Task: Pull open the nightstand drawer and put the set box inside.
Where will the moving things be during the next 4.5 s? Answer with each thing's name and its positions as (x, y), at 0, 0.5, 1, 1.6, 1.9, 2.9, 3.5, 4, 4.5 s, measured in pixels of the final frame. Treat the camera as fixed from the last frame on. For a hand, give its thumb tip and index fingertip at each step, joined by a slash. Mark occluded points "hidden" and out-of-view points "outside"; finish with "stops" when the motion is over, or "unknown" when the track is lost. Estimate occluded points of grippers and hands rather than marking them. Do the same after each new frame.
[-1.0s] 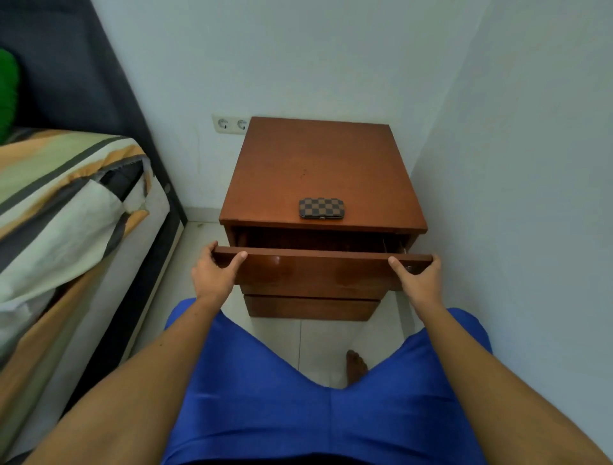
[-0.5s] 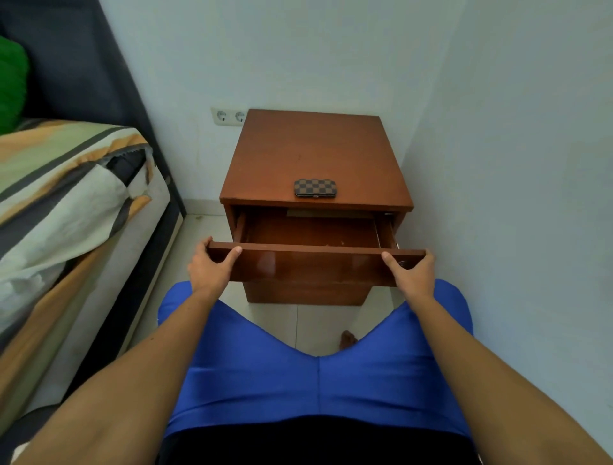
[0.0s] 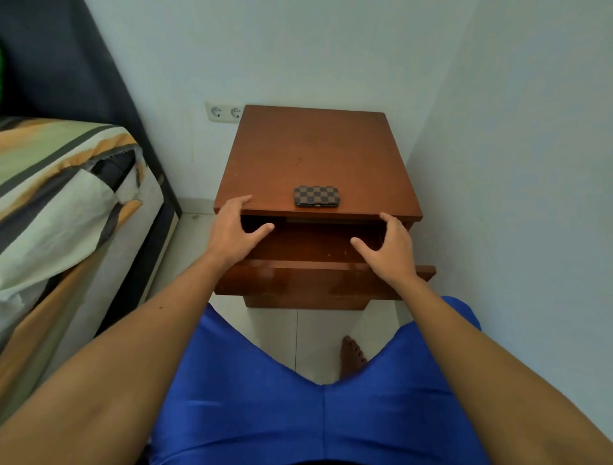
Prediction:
brown wooden nightstand drawer: (316, 278) (316, 278) (316, 278) (316, 278) (316, 278) (316, 278) (316, 260) (315, 238) (315, 235)
small brown checkered box: (316, 197) (317, 195) (316, 211) (315, 238) (312, 237) (315, 212) (315, 212) hidden hidden
left hand: (273, 224)/(250, 196) (309, 208)/(299, 183) (306, 231)/(298, 205) (304, 261)/(301, 236) (302, 264)/(299, 239) (290, 256)/(283, 237) (290, 247)/(264, 202) (278, 228)/(261, 209) (280, 221)/(264, 210)
right hand: (354, 237)/(382, 214) (325, 208)/(331, 182) (324, 228)/(326, 204) (322, 259)/(325, 239) (320, 260)/(321, 240) (339, 256)/(339, 241) (341, 249)/(365, 208) (349, 230)/(366, 217) (352, 227)/(366, 216)

